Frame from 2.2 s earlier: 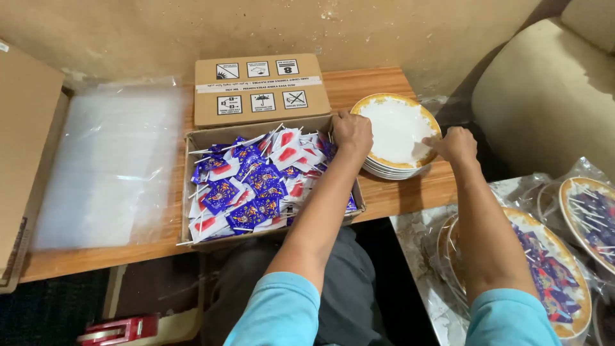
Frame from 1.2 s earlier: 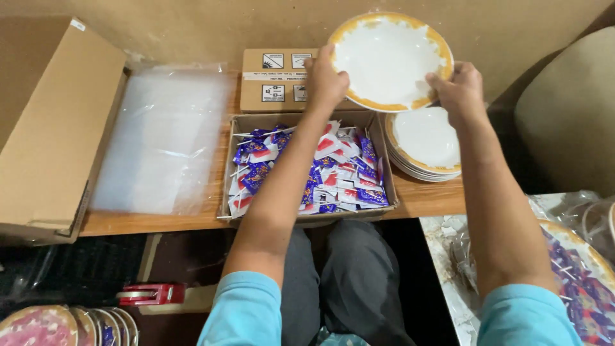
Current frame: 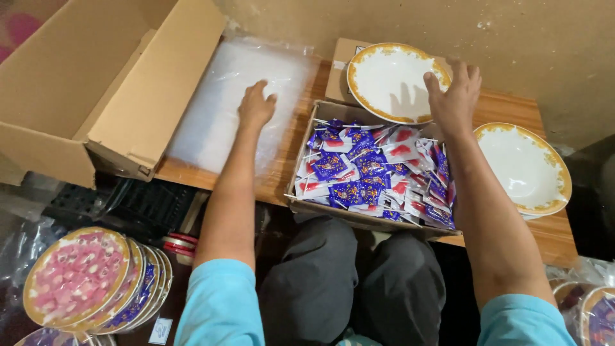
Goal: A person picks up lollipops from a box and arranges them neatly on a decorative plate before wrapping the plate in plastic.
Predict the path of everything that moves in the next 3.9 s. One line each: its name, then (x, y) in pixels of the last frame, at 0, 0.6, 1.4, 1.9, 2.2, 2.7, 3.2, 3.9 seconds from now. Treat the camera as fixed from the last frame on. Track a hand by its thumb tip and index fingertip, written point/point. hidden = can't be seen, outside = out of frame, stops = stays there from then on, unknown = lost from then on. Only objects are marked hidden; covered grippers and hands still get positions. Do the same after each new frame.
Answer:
clear plastic bag: (245, 109) (242, 115) (241, 36) (389, 26) (428, 36) (409, 40) (400, 63) (402, 67)
left hand: (273, 95)/(265, 83) (237, 128)/(236, 133) (135, 31)/outside (313, 37)/(314, 46) (339, 57)/(342, 64) (338, 78)/(336, 77) (341, 84)/(333, 65) (350, 75)/(347, 74)
right hand: (428, 75)/(448, 60) (293, 111)/(282, 91) (293, 20)/(292, 11) outside (429, 92)/(455, 71) (417, 111)/(436, 86) (425, 120)/(447, 87) (438, 116)/(457, 89)

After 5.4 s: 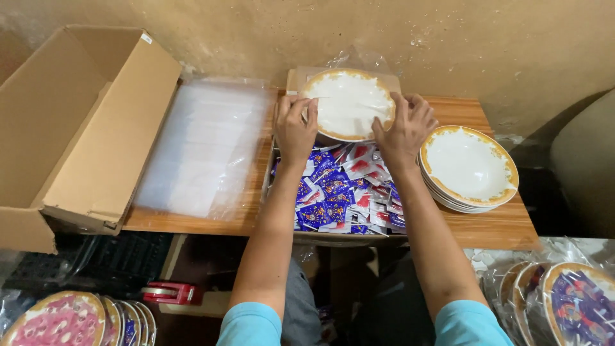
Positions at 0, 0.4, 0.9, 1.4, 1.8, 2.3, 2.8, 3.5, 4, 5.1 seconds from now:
white plate with gold rim: (350, 105) (350, 105) (350, 105) (351, 102) (387, 158) (370, 158) (361, 138) (351, 106) (356, 93) (355, 95)
left hand: (316, 99)/(311, 103) (293, 110)/(293, 101) (301, 115)/(312, 122) (308, 102)/(304, 81) (302, 102)/(290, 81) (314, 110)/(309, 91) (312, 125)/(312, 112) (303, 114)/(300, 103) (319, 105)/(309, 89) (309, 83)/(305, 76)
right hand: (378, 123)/(393, 95) (393, 114)/(390, 109) (405, 109)/(400, 104) (378, 119)/(384, 120) (429, 139)/(427, 116) (404, 135)/(408, 103) (407, 128)/(403, 109) (395, 112)/(403, 96) (391, 101)/(409, 91) (395, 88)/(398, 79)

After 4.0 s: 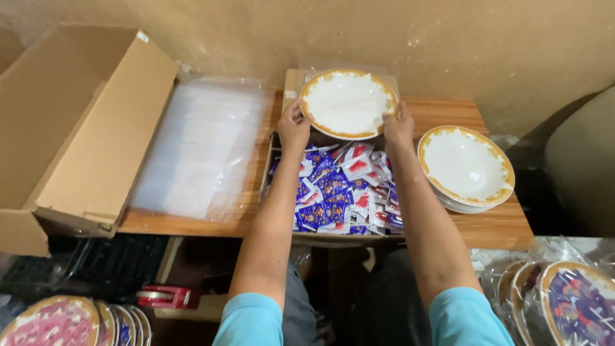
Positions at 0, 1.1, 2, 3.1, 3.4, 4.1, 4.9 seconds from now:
purple-wrapped lollipop: hidden hidden hidden hidden (309, 157) (328, 132) (326, 111)
purple-wrapped lollipop: hidden hidden hidden hidden hidden (373, 123) (360, 115)
left hand: (311, 115)/(300, 98) (301, 92)/(298, 84) (298, 71)/(289, 65) (309, 158)/(310, 156) (290, 162)/(291, 161) (311, 147)/(313, 144) (319, 121)/(317, 120)
right hand: (386, 110)/(403, 99) (389, 97)/(392, 88) (390, 80)/(395, 76) (378, 163)/(377, 157) (392, 166)/(392, 159) (390, 139)/(392, 133) (371, 127)/(372, 127)

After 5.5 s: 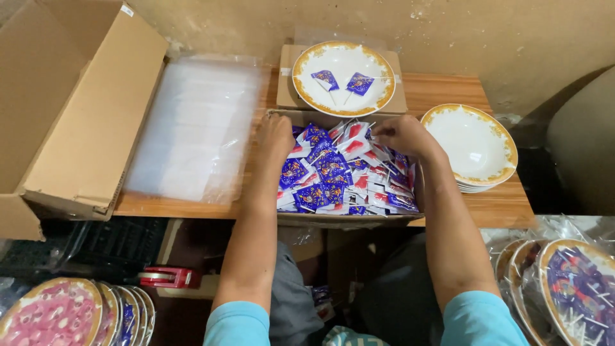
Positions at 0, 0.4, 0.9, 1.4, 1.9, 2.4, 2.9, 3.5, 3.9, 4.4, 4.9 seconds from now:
purple-wrapped lollipop: hidden hidden (305, 134) (308, 100) (335, 97) (334, 87) stops
purple-wrapped lollipop: hidden hidden (363, 142) (380, 100) (370, 83) (364, 81) (363, 76) stops
purple-wrapped lollipop: hidden hidden hidden hidden hidden hidden hidden hidden hidden (310, 103) (342, 104)
purple-wrapped lollipop: hidden hidden hidden hidden hidden hidden hidden hidden hidden (381, 103) (381, 85)
left hand: (287, 136)/(287, 130) (281, 138)/(280, 132) (285, 141)/(291, 138) (291, 119)/(293, 119) (324, 116)/(323, 112) (328, 95)/(327, 92) (332, 91)/(329, 88) (289, 133)/(292, 137) (292, 153)/(290, 145) (287, 125)/(291, 125) (327, 125)/(325, 118)
right hand: (376, 140)/(373, 135) (378, 149)/(376, 141) (392, 137)/(389, 134) (400, 116)/(400, 111) (384, 101)/(385, 99) (376, 99)/(377, 95) (366, 93)/(367, 93) (384, 155)/(387, 152) (388, 171)/(390, 163) (397, 120)/(397, 119) (386, 99)/(388, 97)

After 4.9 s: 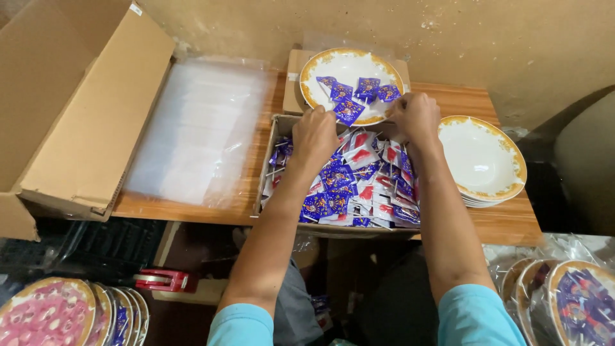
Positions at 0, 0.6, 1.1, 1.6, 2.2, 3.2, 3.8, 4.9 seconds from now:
purple-wrapped lollipop: (348, 111) (338, 94) (338, 81) stops
purple-wrapped lollipop: (388, 93) (376, 87) (358, 85) stops
purple-wrapped lollipop: hidden hidden hidden hidden hidden (317, 144) (313, 120) (343, 84)
purple-wrapped lollipop: hidden hidden hidden hidden hidden (390, 149) (385, 106) (373, 87)
left hand: (331, 132)/(330, 125) (323, 115)/(323, 111) (335, 98)/(333, 98) (300, 123)/(299, 127) (288, 170)/(290, 155) (311, 135)/(311, 130) (291, 128)/(290, 127) (333, 100)/(331, 96)
right hand: (393, 108)/(395, 106) (384, 102)/(384, 105) (369, 103)/(366, 100) (397, 120)/(396, 122) (387, 172)/(398, 169) (417, 151)/(417, 157) (396, 118)/(401, 117) (379, 101)/(382, 101)

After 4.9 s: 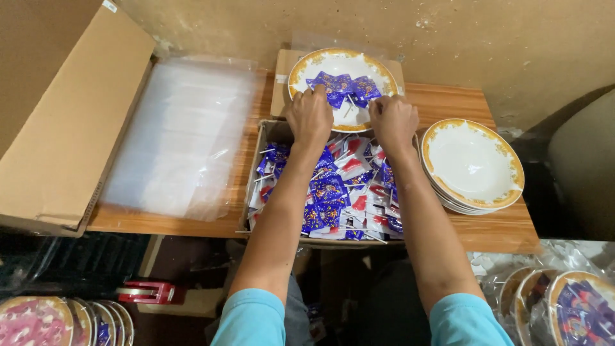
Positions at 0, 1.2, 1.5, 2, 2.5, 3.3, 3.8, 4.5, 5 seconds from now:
purple-wrapped lollipop: hidden hidden hidden (301, 135) (289, 152) (326, 111) (328, 96) (315, 86) (314, 83)
purple-wrapped lollipop: hidden hidden hidden hidden (385, 165) (376, 104) (384, 86) (363, 92) (363, 89)
left hand: (324, 105)/(321, 101) (292, 129)/(292, 133) (300, 152)/(295, 151) (292, 155)/(288, 150) (272, 156)/(278, 155) (305, 129)/(311, 124) (311, 115)/(314, 110) (303, 102)/(302, 101) (280, 143)/(285, 139)
right hand: (372, 106)/(375, 106) (390, 148)/(382, 147) (373, 163)/(368, 159) (379, 168)/(377, 164) (421, 169)/(419, 160) (399, 121)/(400, 118) (403, 106)/(403, 105) (385, 105)/(386, 105) (374, 159)/(369, 151)

